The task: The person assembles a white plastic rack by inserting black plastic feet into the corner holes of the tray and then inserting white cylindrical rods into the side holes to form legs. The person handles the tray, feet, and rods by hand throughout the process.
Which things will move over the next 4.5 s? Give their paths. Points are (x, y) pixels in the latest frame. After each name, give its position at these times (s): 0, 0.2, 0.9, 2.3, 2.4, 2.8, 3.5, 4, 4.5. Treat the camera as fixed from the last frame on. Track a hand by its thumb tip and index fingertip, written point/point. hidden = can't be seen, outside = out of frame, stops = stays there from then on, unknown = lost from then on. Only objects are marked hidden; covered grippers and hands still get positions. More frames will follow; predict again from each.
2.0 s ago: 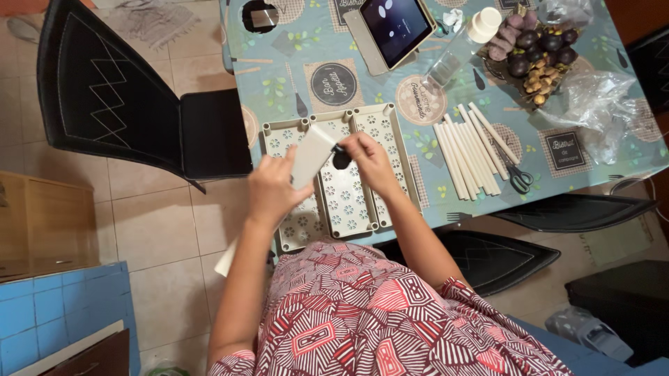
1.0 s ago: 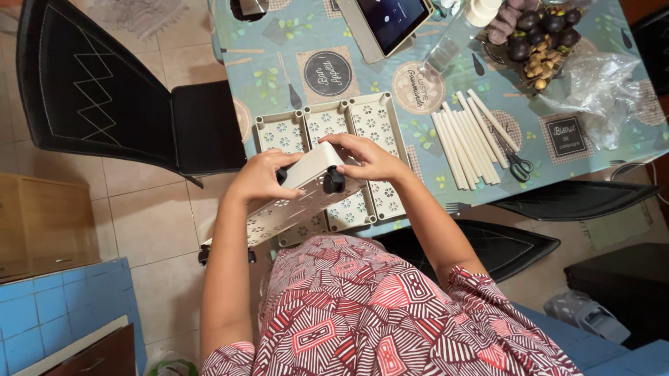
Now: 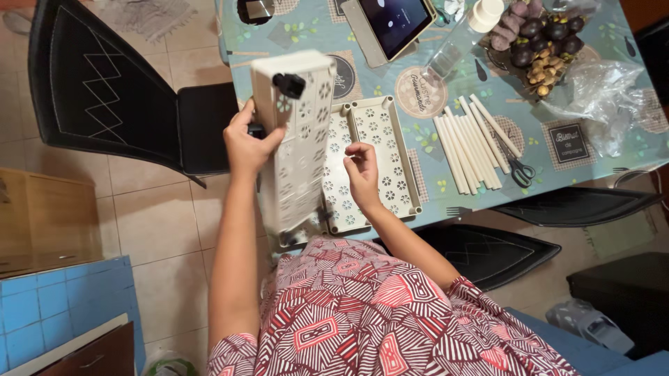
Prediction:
white perforated tray with black casters: (295, 146) (299, 129) (342, 150) (320, 162) (323, 168) (332, 182) (338, 180) (343, 182) (351, 186)
black caster wheel: (290, 85) (229, 76) (246, 151) (249, 181) (257, 184) (275, 199) (296, 214) (321, 213) (341, 216)
black caster wheel: (256, 129) (245, 123) hidden (363, 129) (342, 133) (321, 142) (327, 144) (332, 146) (347, 155)
left hand: (282, 125)/(254, 95) (265, 114)/(252, 101) (279, 155)/(293, 148) (286, 182)/(278, 174) (293, 186)/(285, 176) (309, 201)/(309, 191) (298, 187)/(274, 149) (319, 184)/(285, 145) (337, 186)/(298, 146)
right hand: (347, 160)/(351, 150) (357, 153)/(358, 141) (314, 173)/(314, 162) (349, 134)/(350, 131) (325, 144)/(325, 126) (315, 165)/(309, 148) (320, 165)/(308, 141) (332, 154)/(333, 140) (342, 161)/(340, 150)

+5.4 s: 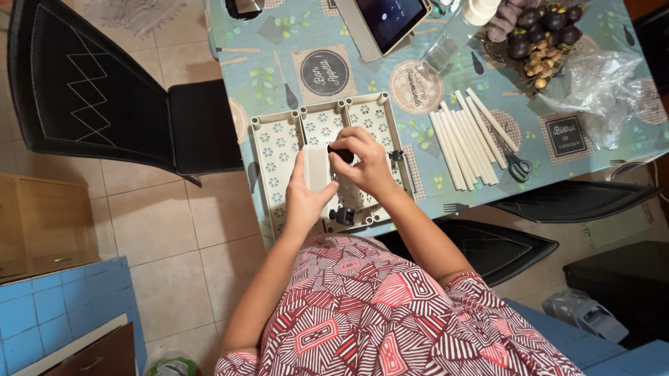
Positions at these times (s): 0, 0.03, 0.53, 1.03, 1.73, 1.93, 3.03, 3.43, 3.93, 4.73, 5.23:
white perforated tray with black casters: (347, 185) (347, 184) (349, 183) (351, 181) (350, 183) (351, 184) (354, 183) (340, 143) (336, 135) (342, 130) (333, 140)
black caster wheel: (342, 216) (342, 217) (337, 216) (316, 218) (306, 221) (306, 222) (330, 219) (318, 178) (314, 163) (318, 165) (281, 166)
black caster wheel: (343, 155) (343, 156) (340, 160) (336, 163) (334, 173) (333, 174) (342, 154) (300, 116) (286, 115) (286, 114) (256, 124)
left hand: (336, 184)/(307, 149) (337, 184)/(307, 149) (332, 183)/(307, 145) (319, 168)/(308, 143) (322, 166)/(313, 147) (321, 166)/(312, 148) (317, 157)/(316, 142) (277, 134)/(276, 126) (271, 142)/(272, 135) (271, 140)/(273, 135) (251, 150)/(259, 144)
right hand: (333, 158)/(335, 146) (333, 158)/(334, 147) (330, 155)/(334, 147) (334, 149)/(322, 134) (332, 162)/(315, 144) (330, 162)/(314, 146) (343, 162)/(339, 140) (349, 148)/(355, 118) (322, 180)/(323, 161) (319, 176)/(325, 158) (368, 161)/(365, 136)

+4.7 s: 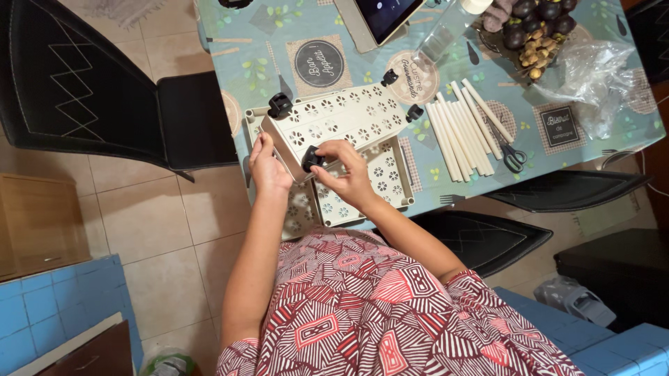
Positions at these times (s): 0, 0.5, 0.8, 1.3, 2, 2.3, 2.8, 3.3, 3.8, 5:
white perforated tray with black casters: (337, 123) (327, 133) (311, 122) (314, 145) (324, 142) (382, 146) (422, 136) (414, 139) (409, 142) (278, 119)
black caster wheel: (311, 159) (274, 159) hidden hidden hidden hidden hidden hidden hidden hidden
black caster wheel: (279, 106) (248, 116) hidden hidden hidden hidden hidden hidden hidden hidden
left hand: (264, 133)/(266, 127) (244, 143)/(252, 136) (262, 152)/(269, 151) (312, 196)/(306, 175) (321, 205)/(311, 173) (369, 209)/(354, 180) (415, 202)/(404, 179) (391, 211)/(387, 186) (366, 220)/(348, 210) (287, 186)/(265, 170)
right hand: (312, 171)/(319, 152) (363, 155)/(361, 129) (353, 132)/(356, 117) (343, 135)/(337, 145) (362, 190)/(363, 187) (416, 194)/(416, 194) (447, 176)/(446, 172) (446, 176)/(443, 173) (436, 184)/(431, 179) (322, 160)/(323, 153)

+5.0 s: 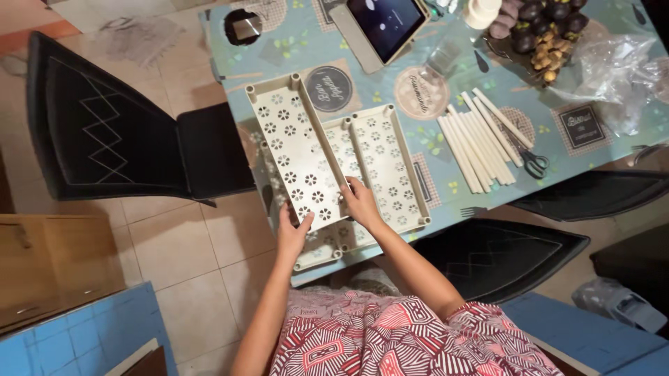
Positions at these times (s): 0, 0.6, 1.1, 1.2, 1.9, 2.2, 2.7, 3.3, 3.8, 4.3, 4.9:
white perforated tray with black casters: (298, 153) (284, 138) (286, 65) (288, 65) (288, 58) stops
white cylindrical rod: hidden hidden hidden hidden hidden hidden hidden (478, 126) (478, 126) (480, 156) (471, 167)
left hand: (311, 215)/(288, 201) (279, 192)/(269, 175) (286, 122)/(275, 107) (290, 123)/(278, 107) (296, 155)/(283, 136) (301, 202)/(301, 184) (368, 239)/(371, 228) (409, 225)/(412, 213) (419, 218)/(417, 206) (405, 222)/(404, 203) (409, 227)/(410, 206)
right hand: (343, 187)/(342, 179) (315, 191)/(324, 167) (317, 132)/(308, 121) (319, 130)/(312, 122) (317, 151)/(316, 136) (333, 194)/(333, 186) (415, 236)/(413, 227) (462, 194)/(461, 188) (467, 157)/(466, 153) (446, 179)/(450, 172) (443, 189)/(444, 182)

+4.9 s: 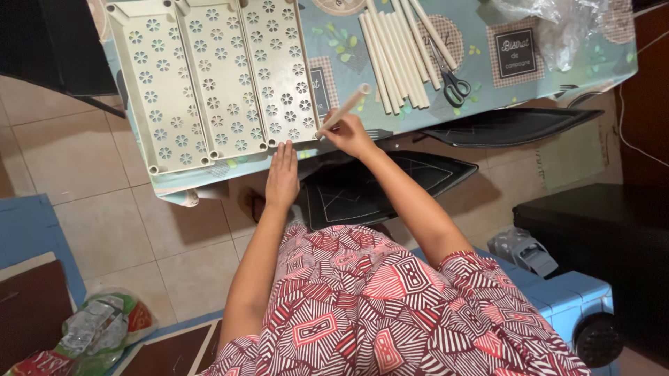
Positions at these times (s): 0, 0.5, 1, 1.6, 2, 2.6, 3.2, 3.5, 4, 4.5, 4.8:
white cylindrical rod: (343, 112) (327, 120) (332, 125) (329, 97) (331, 150) (350, 113) (327, 136) (334, 126) (341, 121) (357, 111) (352, 115)
left hand: (290, 172)/(292, 149) (291, 173)/(292, 152) (292, 172)/(293, 152) (290, 174)/(293, 153) (298, 149)/(292, 122) (302, 159)/(297, 141) (297, 169)/(300, 140) (298, 170)/(300, 141) (298, 170)/(301, 141) (302, 170)/(304, 139) (305, 170)/(306, 144)
right hand: (320, 133)/(323, 126) (320, 138)/(323, 134) (319, 137)/(325, 133) (322, 129)/(323, 123) (344, 164)/(324, 141) (334, 127)/(337, 120) (322, 141)/(325, 136) (331, 137)/(326, 135) (334, 133)/(331, 125) (350, 119)/(346, 105) (352, 139)/(348, 101)

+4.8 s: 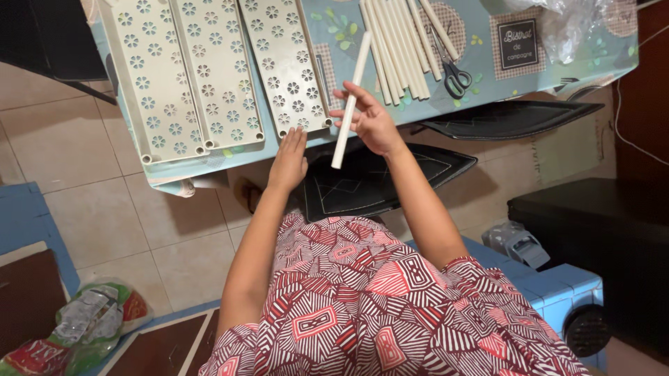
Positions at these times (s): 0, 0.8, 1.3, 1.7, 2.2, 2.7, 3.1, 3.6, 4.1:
white perforated tray: (216, 68) (209, 49) (187, 16) (159, 61) (153, 87) (153, 74) (168, 65) (191, 68) (190, 56)
white perforated tray: (284, 57) (255, 38) stops
white cylindrical rod: (351, 100) (302, 100) (366, 85) (224, 110) (242, 118) (269, 122) (282, 126) (301, 130) (301, 123)
left hand: (302, 158)/(303, 131) (244, 137)/(247, 132) (204, 97)/(201, 87) (117, 91)/(129, 108) (137, 106)/(153, 116) (170, 97)/(163, 102) (194, 97)/(180, 103) (225, 89)/(211, 60) (234, 78)/(225, 68)
right hand: (351, 126)/(347, 86) (285, 104)/(290, 102) (342, 88)/(338, 92) (233, 125)/(227, 101) (232, 126)/(217, 101) (260, 131)/(245, 106) (279, 130)/(268, 122) (249, 118)/(255, 104) (254, 107)/(272, 107)

